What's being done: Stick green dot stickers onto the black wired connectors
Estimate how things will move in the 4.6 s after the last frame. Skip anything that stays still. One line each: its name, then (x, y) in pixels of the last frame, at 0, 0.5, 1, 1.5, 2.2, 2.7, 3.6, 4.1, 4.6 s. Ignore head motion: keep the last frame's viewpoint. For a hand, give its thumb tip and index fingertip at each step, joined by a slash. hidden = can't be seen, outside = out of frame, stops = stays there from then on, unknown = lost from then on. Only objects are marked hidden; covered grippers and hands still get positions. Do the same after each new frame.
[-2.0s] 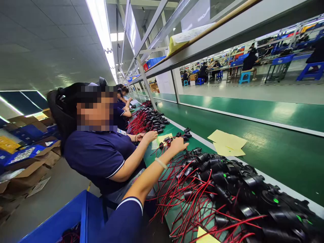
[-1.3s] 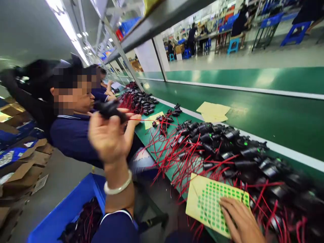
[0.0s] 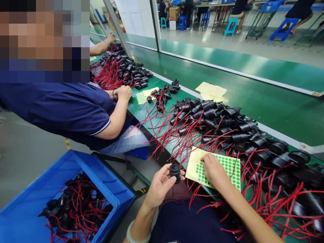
black connector with red wires: (175, 171) (173, 179) (181, 181) (183, 182) (182, 184) (180, 189) (205, 187) outside outside
yellow sheet of green dot stickers: (213, 170) (213, 170) (213, 170) (213, 170) (213, 170) (213, 170) (213, 170) (209, 170) (206, 170)
green dot sticker: hidden hidden hidden hidden (185, 187) (183, 189) (204, 183) hidden hidden
left hand: (176, 178)/(179, 170) (181, 186)/(180, 172) (190, 189)/(189, 173) (192, 190)/(191, 173) (191, 194)/(190, 175) (190, 200)/(188, 179) (212, 195)/(213, 179) unknown
right hand: (201, 162)/(201, 162) (204, 161)/(204, 165) (191, 185)/(187, 188) (195, 189)/(189, 188) (194, 192)/(188, 190) (198, 193)/(190, 189) (210, 206)/(210, 179) outside outside

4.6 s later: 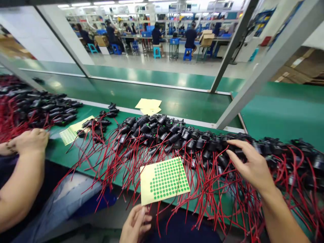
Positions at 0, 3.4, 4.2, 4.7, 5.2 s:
black connector with red wires: hidden (111, 118) (132, 163) (135, 171) (134, 185)
yellow sheet of green dot stickers: (164, 180) (157, 189) stops
left hand: (146, 206)/(146, 204) (121, 121)/(112, 111) (144, 164)/(136, 156) (144, 174)/(139, 165) (147, 191)/(137, 183)
right hand: (228, 151)/(227, 142) (167, 165)/(165, 164) (157, 194)/(149, 200) (142, 222)/(132, 228) (183, 190)/(180, 190)

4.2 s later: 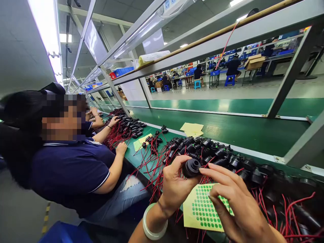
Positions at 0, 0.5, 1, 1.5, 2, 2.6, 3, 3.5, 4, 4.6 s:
black connector with red wires: (191, 168) (193, 176) (192, 186) (195, 191) (189, 187) (191, 183) (182, 183) (183, 188) stops
left hand: (199, 173)/(194, 164) (199, 180)/(196, 171) (202, 196)/(195, 185) (203, 198)/(197, 185) (197, 193)/(192, 181) (191, 189)/(191, 188) (190, 187)/(184, 179) (189, 192)/(186, 183) (187, 194)/(185, 184) (188, 196)/(186, 187)
right hand: (214, 196)/(208, 196) (207, 203)/(202, 204) (239, 202)/(236, 204) (213, 195)/(213, 201) (204, 209)/(202, 212) (191, 216)/(184, 213) (214, 188)/(214, 194) (192, 189)/(188, 193) (192, 190)/(187, 190) (190, 189)/(184, 187)

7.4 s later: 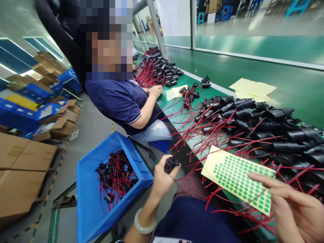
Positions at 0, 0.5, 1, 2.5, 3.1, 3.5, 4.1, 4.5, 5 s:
black connector with red wires: (171, 165) (192, 184) (191, 175) (202, 185) (193, 181) (194, 182) (194, 184) (196, 175) (201, 176)
green dot sticker: hidden (209, 233) hidden hidden hidden (213, 189) (213, 194) (213, 188) (212, 181)
left hand: (179, 164)/(175, 161) (208, 196)/(202, 183) (210, 191)/(201, 176) (214, 188)/(209, 181) (207, 186)/(204, 178) (209, 192)/(207, 183) (208, 193)/(207, 183) (205, 175)/(203, 171) (206, 174)/(206, 169)

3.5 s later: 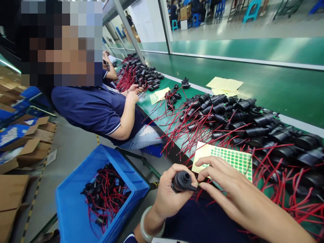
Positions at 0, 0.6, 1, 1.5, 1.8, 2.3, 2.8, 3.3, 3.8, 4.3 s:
black connector with red wires: (182, 182) (182, 183) (183, 174) (187, 174) (187, 174) (181, 172) (184, 176) (185, 178) (184, 178) (181, 178)
green dot sticker: (198, 184) (199, 188) (197, 184) (195, 177) (194, 175) (188, 174) (192, 180) (194, 183) (189, 184) (186, 185)
left hand: (196, 188)/(193, 180) (195, 189)/(193, 180) (192, 173)/(188, 169) (193, 171)/(191, 166) (192, 170)/(189, 166) (188, 168)/(186, 165) (193, 175)/(189, 169) (193, 175)/(191, 171) (191, 177)/(189, 171) (192, 178)/(187, 172)
right hand: (203, 188)/(198, 187) (205, 189)/(200, 189) (208, 179)/(209, 186) (197, 175)/(197, 182) (194, 174)/(198, 182) (199, 175)/(195, 175) (196, 181)/(194, 178) (198, 180)/(196, 184) (195, 181)/(194, 182) (192, 185)/(188, 185)

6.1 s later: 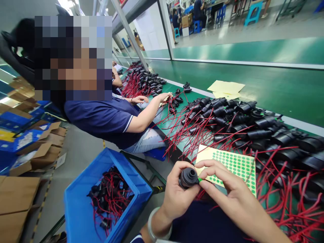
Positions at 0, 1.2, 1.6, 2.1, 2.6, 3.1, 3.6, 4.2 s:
black connector with red wires: (188, 178) (156, 166) (161, 165) (161, 167) (189, 176) (191, 179) (193, 185) (188, 181)
green dot sticker: hidden hidden hidden hidden (200, 178) (195, 181) (196, 190) (191, 183)
left hand: (199, 184)/(193, 174) (164, 164)/(160, 161) (169, 165)/(165, 162) (170, 164)/(166, 162) (201, 178)/(194, 170) (201, 181)/(195, 172) (203, 189)/(197, 182) (194, 186)/(193, 177)
right hand: (202, 180)/(201, 181) (211, 163)/(209, 163) (211, 163)/(210, 165) (214, 161)/(210, 164) (202, 176)/(202, 182) (198, 179)/(198, 183) (197, 186)/(198, 179) (203, 194)/(191, 185)

